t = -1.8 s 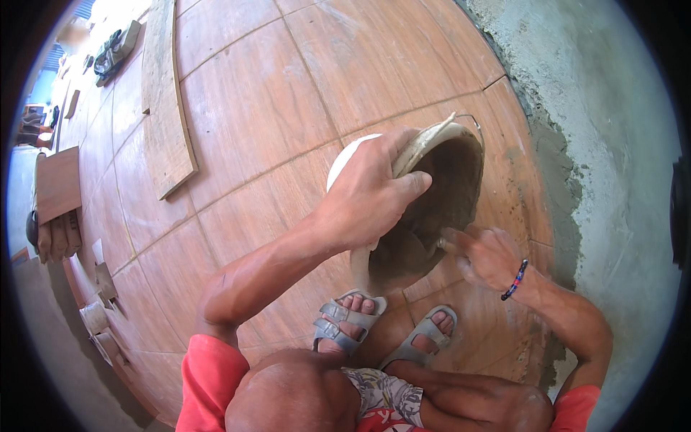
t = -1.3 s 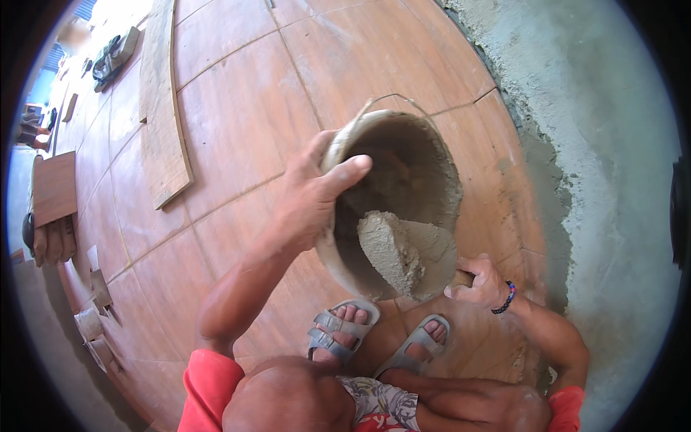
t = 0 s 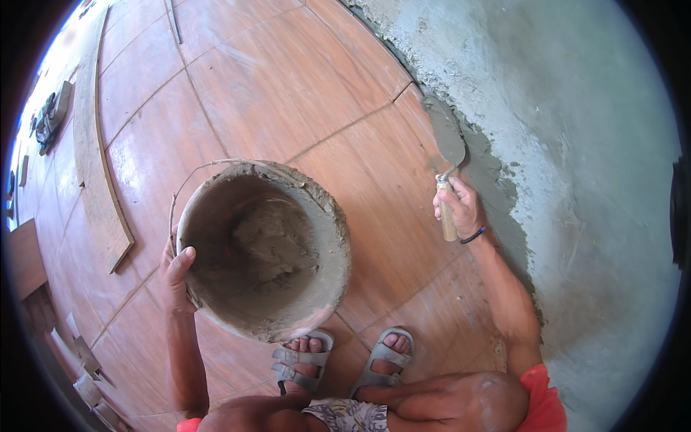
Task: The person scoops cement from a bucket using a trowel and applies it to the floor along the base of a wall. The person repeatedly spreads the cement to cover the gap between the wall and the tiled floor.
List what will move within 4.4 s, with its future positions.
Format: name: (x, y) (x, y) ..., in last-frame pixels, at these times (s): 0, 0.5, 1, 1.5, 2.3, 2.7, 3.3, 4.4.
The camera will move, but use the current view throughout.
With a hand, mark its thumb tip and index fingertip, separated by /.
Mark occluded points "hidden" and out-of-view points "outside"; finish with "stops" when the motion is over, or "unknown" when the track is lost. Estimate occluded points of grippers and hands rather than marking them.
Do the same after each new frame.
wooden-handled trowel: (449, 162) (477, 176) (488, 192) (469, 153) (497, 183) (525, 186) (488, 175) (535, 193)
right hand: (441, 190)/(436, 181) (472, 205)/(468, 195) (478, 226)/(478, 211) (463, 175)/(464, 170) (494, 213)/(493, 204) (519, 226)/(518, 212) (488, 203)/(486, 198) (520, 242)/(521, 225)

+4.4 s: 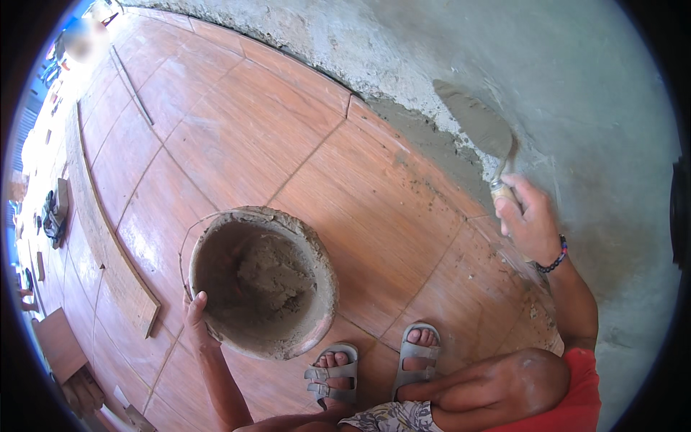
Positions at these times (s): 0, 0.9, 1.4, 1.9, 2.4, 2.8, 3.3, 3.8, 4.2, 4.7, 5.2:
white cement bucket with wire handle: (265, 282) (271, 278) (301, 270) (335, 269) (337, 264) (338, 262) (287, 273) (279, 284) (280, 283) (284, 282) (286, 281)
wooden-handled trowel: (494, 147) (490, 145) (388, 290) (362, 253) (372, 260) (373, 293) (392, 227) (394, 155) (404, 140) (426, 139) (431, 147)
left hand: (203, 295)/(199, 271) (204, 293)/(202, 267) (237, 277)/(233, 246) (299, 266)/(293, 230) (317, 256)/(307, 237) (312, 251)/(302, 230) (221, 279)/(218, 254) (214, 300)/(210, 277) (213, 299)/(210, 276) (216, 298)/(213, 275) (196, 307)/(210, 275)
right hand: (496, 201)/(494, 183) (496, 190)/(493, 174) (446, 263)/(414, 241) (378, 258)/(364, 240) (397, 262)/(377, 251) (410, 289)/(388, 274) (414, 256)/(406, 235) (396, 189)/(397, 180) (406, 162)/(403, 163) (432, 165)/(427, 162) (436, 176)/(433, 171)

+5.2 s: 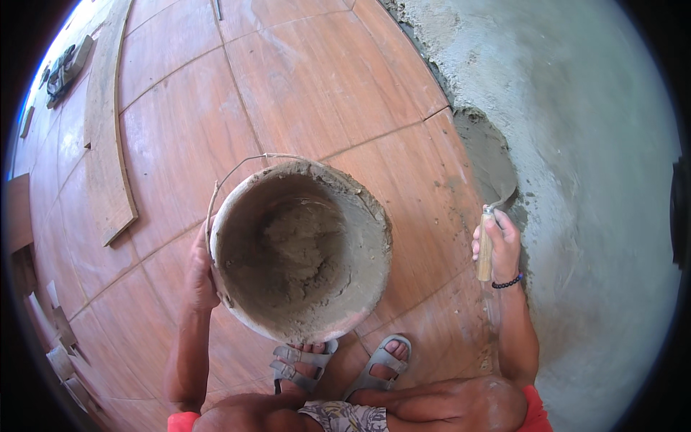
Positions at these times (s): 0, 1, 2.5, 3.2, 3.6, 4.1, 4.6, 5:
wooden-handled trowel: (492, 192) (469, 147) (463, 180) (510, 188) (480, 195) (503, 185) (517, 198) (497, 203)
left hand: (202, 247)/(225, 212) (219, 213)/(210, 200) (211, 214)/(208, 201) (217, 211)/(211, 201) stops
right hand: (487, 218)/(481, 211) (463, 171)/(460, 164) (461, 207)/(464, 191) (510, 221)/(512, 206) (472, 228)/(477, 204) (492, 222)/(500, 204) (505, 236)/(510, 216) (490, 239)/(504, 217)

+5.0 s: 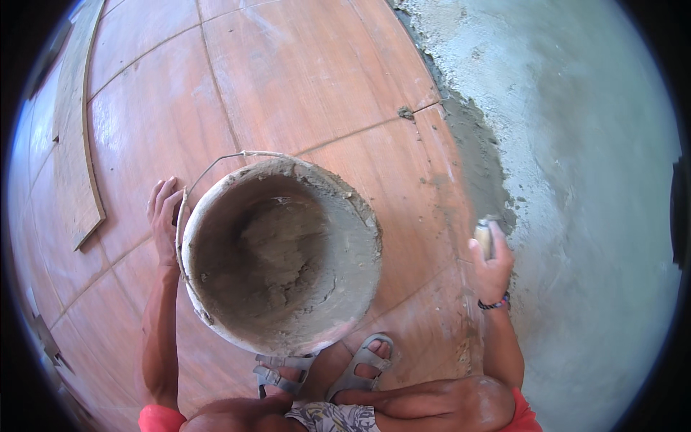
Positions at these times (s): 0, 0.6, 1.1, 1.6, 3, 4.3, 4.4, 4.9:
wooden-handled trowel: (486, 205) (449, 164) (484, 156) (467, 181) (501, 159) (444, 145) (460, 141) (467, 159)
right hand: (477, 241)/(492, 220) (439, 197)/(449, 176) (487, 185)/(481, 173) (460, 215)/(463, 194) (479, 198)/(484, 176) (435, 174)/(437, 156) (458, 166)/(453, 152) (458, 193)/(459, 171)

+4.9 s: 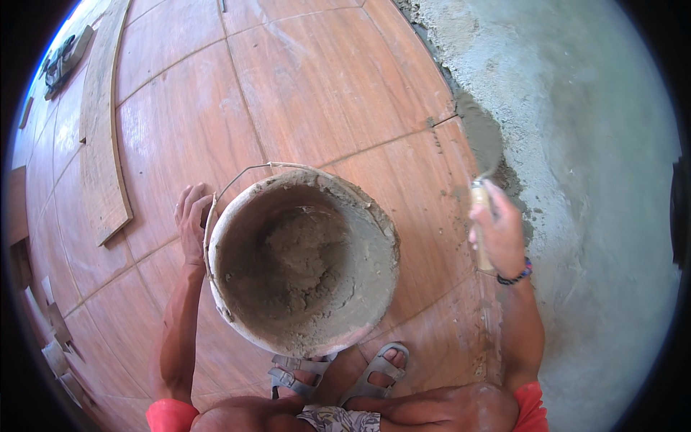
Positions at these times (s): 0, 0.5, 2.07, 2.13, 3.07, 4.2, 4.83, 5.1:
white cement bucket with wire handle: (303, 262) (303, 262) (303, 262) (303, 262) (299, 261) (295, 176) (276, 100) (280, 108)
wooden-handled trowel: (484, 171) (497, 160) (513, 201) (521, 210) (448, 250) (466, 219) (351, 103) (345, 50)
left hand: (214, 212)/(207, 200) (214, 211)/(209, 200) (214, 208)/(207, 196) (216, 208)/(209, 195) (211, 279)/(212, 239) (226, 175)/(228, 111) (226, 67)/(253, 39) (240, 52)/(264, 39)
right hand: (475, 205)/(476, 182) (499, 188)/(495, 174) (511, 230)/(510, 212) (525, 240)/(522, 221) (442, 294)/(450, 272) (458, 273)/(461, 249) (389, 156)/(386, 128) (368, 82)/(378, 67)

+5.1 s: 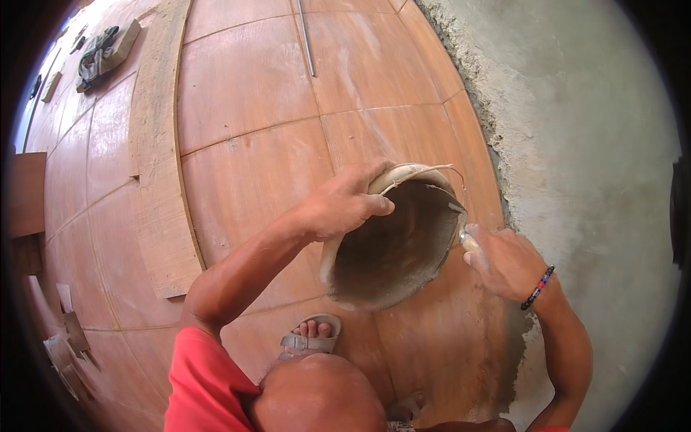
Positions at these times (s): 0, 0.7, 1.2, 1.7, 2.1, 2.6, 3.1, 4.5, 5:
white cement bucket with wire handle: (391, 235) (392, 251) (397, 246) (401, 247) (405, 239) (400, 235) (379, 232) (374, 231) (372, 231)
wooden-handled trowel: (460, 216) (452, 240) (427, 262) (430, 263) (406, 275) (439, 286) (478, 250) (505, 269) (488, 224)
left hand: (388, 206)/(399, 182) (443, 240)/(448, 225) (453, 217)/(448, 211) (459, 213)/(452, 208) (451, 192)/(442, 189) (416, 181)/(411, 172) (335, 173)/(338, 162) (339, 174)/(343, 167) (335, 177)/(339, 170)
right hand: (474, 258)/(479, 239) (431, 268)/(428, 247) (466, 294)/(456, 266) (455, 274)/(444, 254) (435, 296)/(426, 272) (446, 317)/(446, 298) (463, 278)/(467, 276) (494, 285)/(500, 278) (475, 251)/(475, 241)

